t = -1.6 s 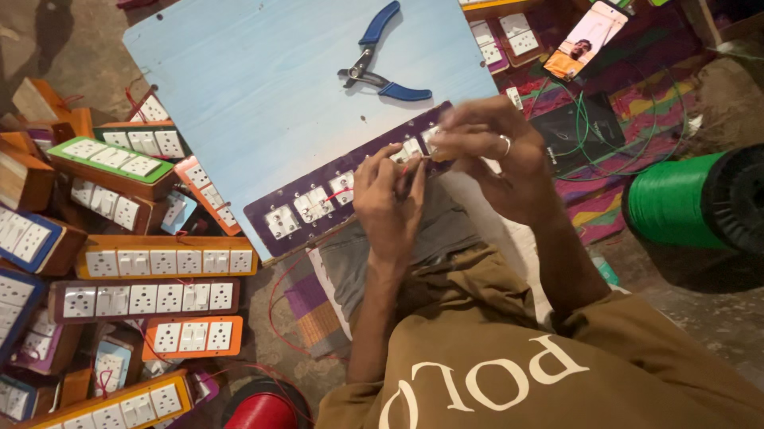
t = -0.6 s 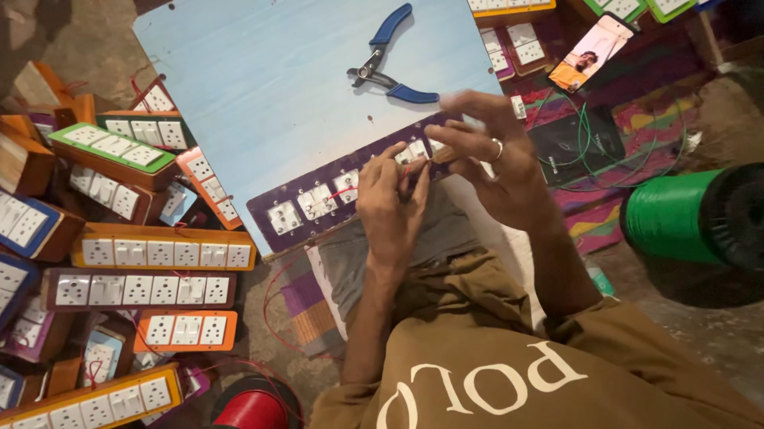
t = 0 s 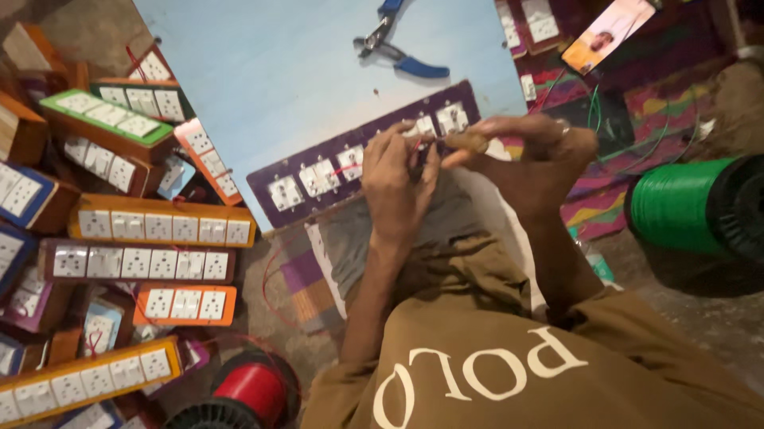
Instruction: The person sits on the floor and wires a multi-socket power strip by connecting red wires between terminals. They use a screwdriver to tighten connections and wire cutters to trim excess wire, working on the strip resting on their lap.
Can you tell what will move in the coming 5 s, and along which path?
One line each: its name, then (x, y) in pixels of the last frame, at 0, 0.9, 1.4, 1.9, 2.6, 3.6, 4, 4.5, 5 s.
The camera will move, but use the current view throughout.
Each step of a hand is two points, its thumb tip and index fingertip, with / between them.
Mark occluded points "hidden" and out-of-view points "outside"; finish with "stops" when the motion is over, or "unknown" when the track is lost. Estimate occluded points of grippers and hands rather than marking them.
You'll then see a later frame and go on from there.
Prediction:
yellow-handled screwdriver: (460, 142) (433, 153) (433, 148) (428, 152) (450, 152) (427, 152) (433, 149) (362, 122) (362, 122)
blue-handled wire cutters: (387, 42) (387, 42) (387, 42) (387, 42) (387, 42) (387, 42) (387, 42) (387, 42) (539, 12)
long red wire: (263, 280) (260, 285) (257, 280) (254, 274) (264, 266) (249, 285) (247, 287) (249, 294) (240, 300)
left hand: (432, 148)/(421, 135) (420, 152)/(404, 143) (406, 189)/(406, 153) (408, 176)/(404, 145) (429, 154)/(404, 143) (420, 155)/(394, 147) (426, 152)/(390, 138) (420, 146)/(397, 129) (417, 177)/(410, 166)
right hand: (460, 151)/(487, 119) (433, 167)/(437, 156) (431, 160)/(437, 162) (430, 163)/(435, 167) (433, 163)/(445, 125) (446, 159)/(440, 137) (444, 156)/(453, 132) (375, 67)/(366, 21) (529, 12)/outside

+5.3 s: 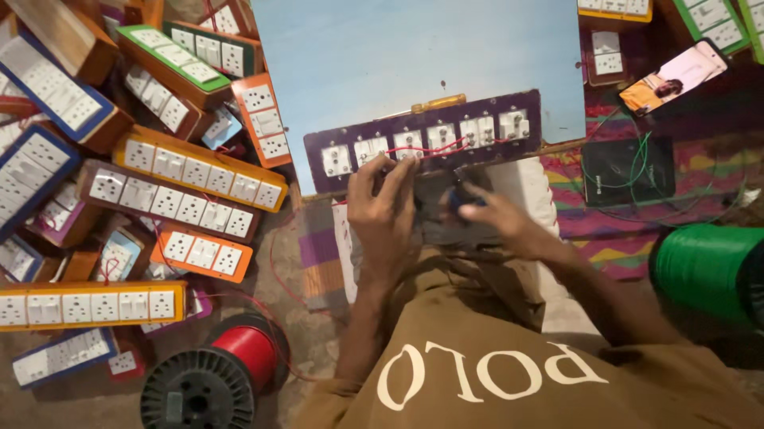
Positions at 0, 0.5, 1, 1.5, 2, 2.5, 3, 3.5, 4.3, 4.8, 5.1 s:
yellow-handled screwdriver: (430, 105) (430, 105) (430, 105) (430, 105) (430, 105) (430, 105) (432, 110) (529, 114) hidden hidden hidden
blue-handled wire cutters: (460, 200) (457, 205) (478, 201) (495, 177) (513, 173) (535, 128) (432, 71) stops
smartphone: (672, 77) (672, 77) (672, 77) (672, 77) (672, 77) (672, 77) (672, 77) (672, 77) (686, 67) (691, 66) (685, 71)
long red wire: (271, 250) (272, 266) (281, 275) (291, 269) (299, 264) (297, 262) (290, 258) (289, 253) (325, 221) (325, 212) (325, 212)
left hand: (416, 176)/(410, 165) (427, 181)/(417, 166) (444, 191)/(426, 209) (457, 164)/(458, 152) (487, 171)/(465, 156) (498, 179)/(450, 161) (436, 163)/(419, 159) (436, 155)/(418, 153) (434, 152)/(417, 168) stops
right hand: (470, 210)/(461, 198) (439, 215)/(438, 188) (467, 220)/(463, 200) (486, 192)/(503, 149) (509, 189)/(519, 149) (507, 146)/(538, 101) (442, 98)/(439, 94) (515, 117)/(517, 93) (682, 55)/(699, 71) (681, 75)/(698, 68) (678, 74)/(686, 79)

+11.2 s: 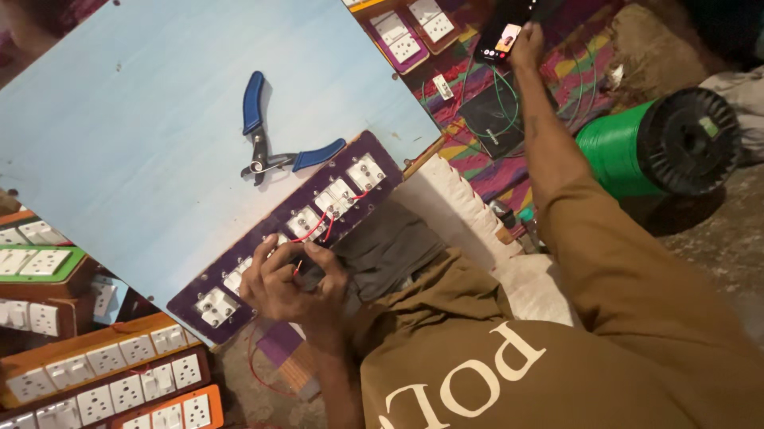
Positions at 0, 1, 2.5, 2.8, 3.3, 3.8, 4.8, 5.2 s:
smartphone: (505, 29) hidden hidden (495, 38) (499, 34) (487, 33) stops
long red wire: (251, 357) (258, 351) (257, 351) (254, 349) (252, 351) (252, 351) (201, 414) (203, 412)

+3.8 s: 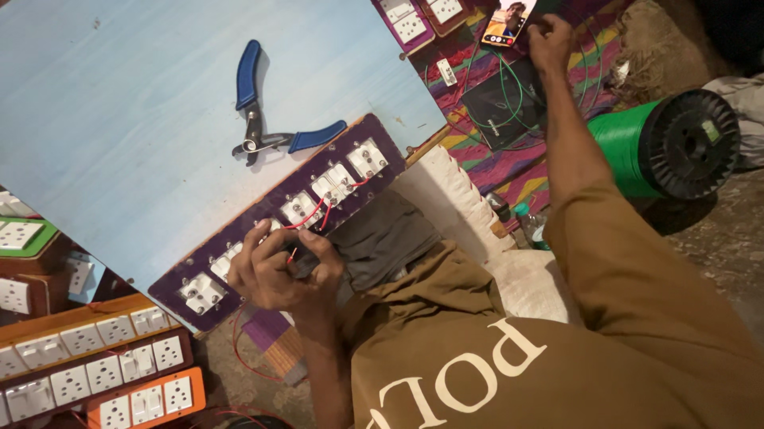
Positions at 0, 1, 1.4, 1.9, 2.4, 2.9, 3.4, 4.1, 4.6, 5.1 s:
yellow-handled screwdriver: hidden (362, 213) (358, 219) (352, 221) (319, 198) (307, 238) (309, 253) (308, 244) (307, 238) (279, 266)
long red wire: (234, 340) (175, 402) (176, 400) (179, 403) (181, 407) (181, 407) (180, 405) (185, 385) (177, 410) (179, 407)
left hand: (298, 233)/(296, 259) (311, 229)/(292, 249) (291, 240)/(279, 262) (290, 242)/(280, 264) (299, 237)/(287, 255) (309, 232)/(294, 244) (294, 249)/(290, 229) (297, 237)/(296, 220) (290, 248)/(268, 281) (279, 245)/(261, 268)
right hand: (527, 7)/outside (322, 218)/(322, 206) (320, 211)/(317, 210) (315, 214)/(315, 213) (323, 216)/(307, 165) (332, 224)/(339, 219) (310, 236)/(306, 218) (317, 238)/(300, 239) (339, 253)/(333, 221) (273, 269)/(258, 257)

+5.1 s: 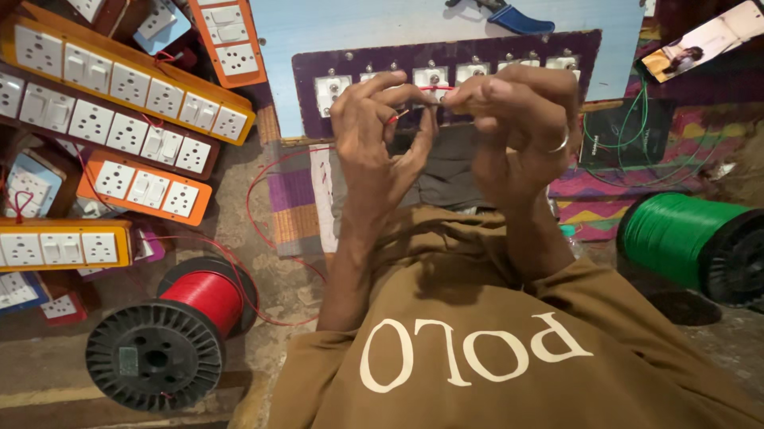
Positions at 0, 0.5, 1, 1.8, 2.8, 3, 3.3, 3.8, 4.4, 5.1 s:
yellow-handled screwdriver: (488, 114) (449, 122) hidden hidden hidden hidden (475, 113) hidden hidden hidden
smartphone: (702, 45) (702, 45) (702, 45) (702, 45) (702, 45) (702, 45) (702, 45) (702, 45) (716, 36) (532, 158)
long red wire: (248, 200) (246, 203) (243, 199) (239, 203) (245, 204) (243, 206) (246, 203) (304, 183) (237, 192) (251, 205)
left hand: (429, 109)/(405, 118) (434, 110)/(413, 107) (395, 137)/(406, 96) (400, 128)/(412, 92) (403, 132)/(423, 89) (402, 133)/(424, 88) (407, 127)/(424, 89) (445, 95)/(432, 90) (425, 95)/(420, 93) (439, 101)/(420, 90)
right hand: (482, 113)/(495, 86) (455, 156)/(460, 126) (474, 136)/(471, 132) (479, 107)/(470, 106) (462, 113)/(458, 100) (448, 129)/(467, 103) (456, 124)/(499, 95) (755, 16)/outside (683, 27)/(709, 52) (625, 83)/(647, 90)

